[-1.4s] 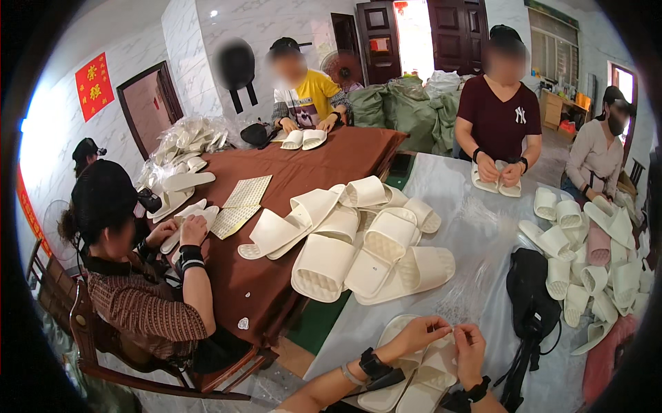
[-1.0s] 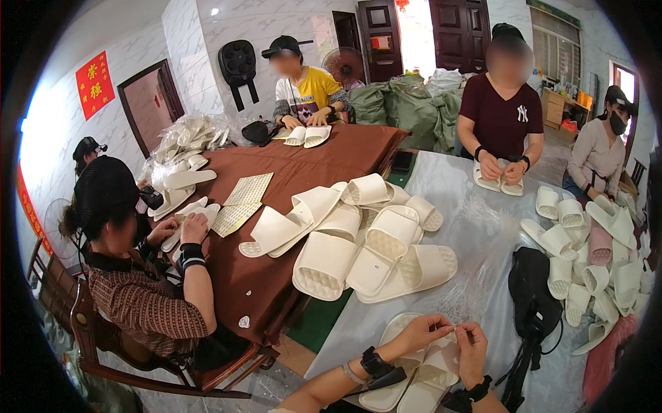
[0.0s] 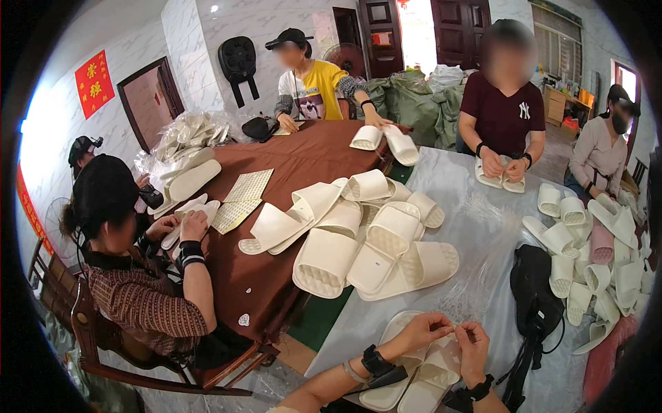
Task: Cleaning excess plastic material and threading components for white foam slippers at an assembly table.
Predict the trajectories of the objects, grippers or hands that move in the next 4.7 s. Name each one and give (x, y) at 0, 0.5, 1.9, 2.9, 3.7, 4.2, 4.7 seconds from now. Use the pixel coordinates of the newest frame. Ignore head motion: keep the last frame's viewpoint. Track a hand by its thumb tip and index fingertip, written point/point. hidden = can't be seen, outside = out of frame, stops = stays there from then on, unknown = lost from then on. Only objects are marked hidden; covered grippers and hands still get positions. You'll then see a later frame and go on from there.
white foam slipper: (434, 374) (434, 374) (434, 374) (434, 374) (434, 374) (434, 374) (424, 395)
left hand: (450, 329)/(450, 328) (454, 327)/(451, 324) (456, 326)/(453, 326) (449, 328)/(447, 328) (449, 327)/(447, 328) (441, 312)/(437, 300) (399, 287)/(399, 279)
right hand: (460, 328)/(460, 331) (461, 324)/(461, 327) (464, 327)/(463, 329) (456, 328)/(456, 328) (458, 327)/(456, 327) (456, 329)/(455, 329) (412, 367)/(422, 336)

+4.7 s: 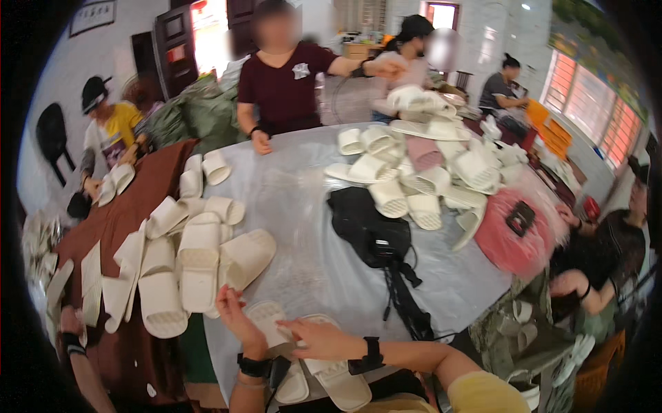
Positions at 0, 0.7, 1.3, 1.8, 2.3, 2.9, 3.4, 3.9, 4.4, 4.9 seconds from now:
white foam slipper: (277, 349) (479, 111) (411, 161) stops
white foam slipper: (331, 367) (486, 109) (401, 129) stops
white foam slipper: (199, 260) (199, 260) (199, 260) (199, 260) (199, 260) (199, 260) (199, 260) (211, 262) (222, 308) (341, 344)
white foam slipper: (243, 262) (243, 262) (243, 262) (243, 262) (243, 262) (243, 262) (243, 262) (252, 252) (260, 281) (341, 297)
left hand: (229, 293)/(227, 286) (280, 321)/(283, 320) (271, 330)/(266, 321) (295, 369)/(292, 362) (308, 368)/(301, 362) (309, 359)/(266, 358) (224, 304)/(220, 300) (213, 285)/(218, 285) (264, 362)/(255, 351) (331, 397)/(297, 375)
right hand: (295, 352)/(281, 322) (496, 137)/(506, 129) outside outside (426, 361)/(421, 350) (384, 379)/(377, 369) (380, 375)/(372, 369) (359, 373)/(352, 366) (327, 353)/(311, 331) (355, 363)/(354, 342)

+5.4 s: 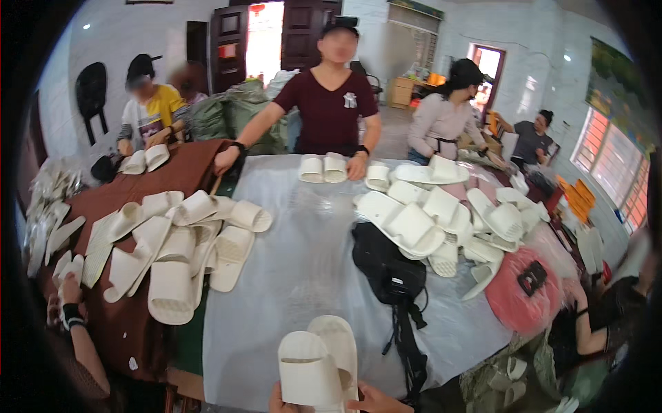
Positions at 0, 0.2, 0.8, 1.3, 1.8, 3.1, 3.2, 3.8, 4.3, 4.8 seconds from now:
white foam slipper: (308, 374) (295, 371) (287, 365) (286, 364) (291, 366) (295, 367) (299, 371) stops
white foam slipper: (336, 351) (346, 365) (348, 363) (346, 363) (352, 360) (348, 365) (351, 369) stops
left hand: (293, 394)/(294, 383) (284, 394)/(281, 382) (300, 393)/(266, 366) (302, 392)/(273, 367) (302, 392)/(283, 368) stops
right hand: (344, 403)/(342, 378) (358, 394)/(352, 376) (366, 387)/(369, 373) (366, 387)/(370, 373) (371, 382)/(376, 374) (379, 382)/(378, 364) (376, 383)/(375, 363) (344, 283)/(343, 269) (337, 278)/(336, 262) (316, 283)/(317, 280)

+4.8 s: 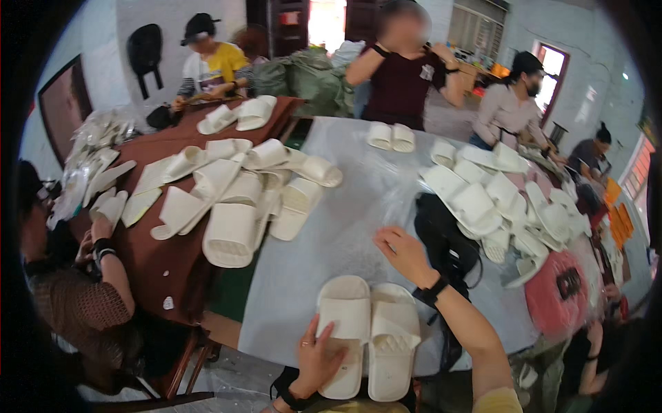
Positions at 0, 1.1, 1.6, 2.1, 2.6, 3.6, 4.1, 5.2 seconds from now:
thin clear plastic tie: hidden hidden hidden (389, 216) (422, 356) (390, 374) (367, 363) (352, 305)
left hand: (345, 350)/(333, 324) (367, 258)/(357, 246) (376, 242)/(373, 240) (385, 226)/(371, 221) (370, 346)/(377, 342) (352, 367)/(362, 370) (367, 360)/(373, 360) (345, 338)/(347, 341)
right hand: (382, 242)/(382, 241) (381, 281)/(380, 278) (393, 312)/(391, 306) (458, 409)/(451, 407) (498, 359)/(488, 361) (424, 363)/(418, 363) (373, 372)/(364, 370) (366, 297)/(363, 293)

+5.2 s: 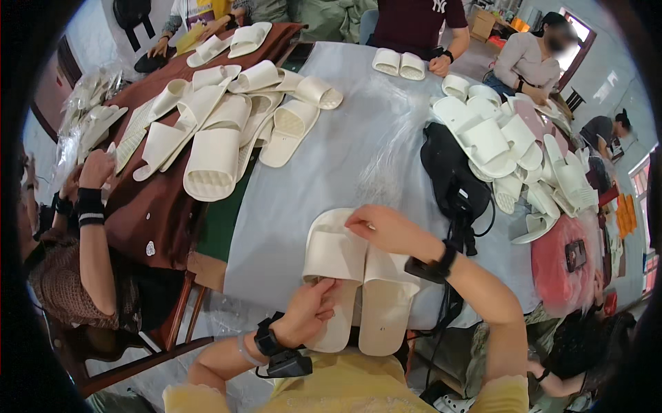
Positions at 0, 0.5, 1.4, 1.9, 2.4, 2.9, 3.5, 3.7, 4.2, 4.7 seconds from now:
white foam slipper: (389, 291) (389, 291) (389, 291) (386, 282) (386, 280) (377, 296) (395, 276) stops
thin clear plastic tie: (341, 243) (325, 242) (379, 249) (387, 247) (389, 245) (377, 254) (377, 192) (375, 202) (383, 206) (377, 210)
left hand: (333, 281)/(334, 284) (334, 271)/(332, 266) (384, 289)/(388, 288) (394, 273)/(394, 264) (393, 266)/(392, 258) (384, 323)/(373, 294) (340, 276)/(327, 236) (369, 228)/(369, 207) (371, 210)/(373, 218) (357, 194)/(361, 204)
right hand: (357, 233)/(354, 229) (330, 238)/(328, 235) (390, 237)/(383, 235) (393, 251)/(383, 252) (394, 254)/(386, 253) (383, 253)/(377, 254) (385, 184)/(383, 189) (382, 198)/(379, 204) (399, 206)/(394, 199) (393, 226)/(390, 216)

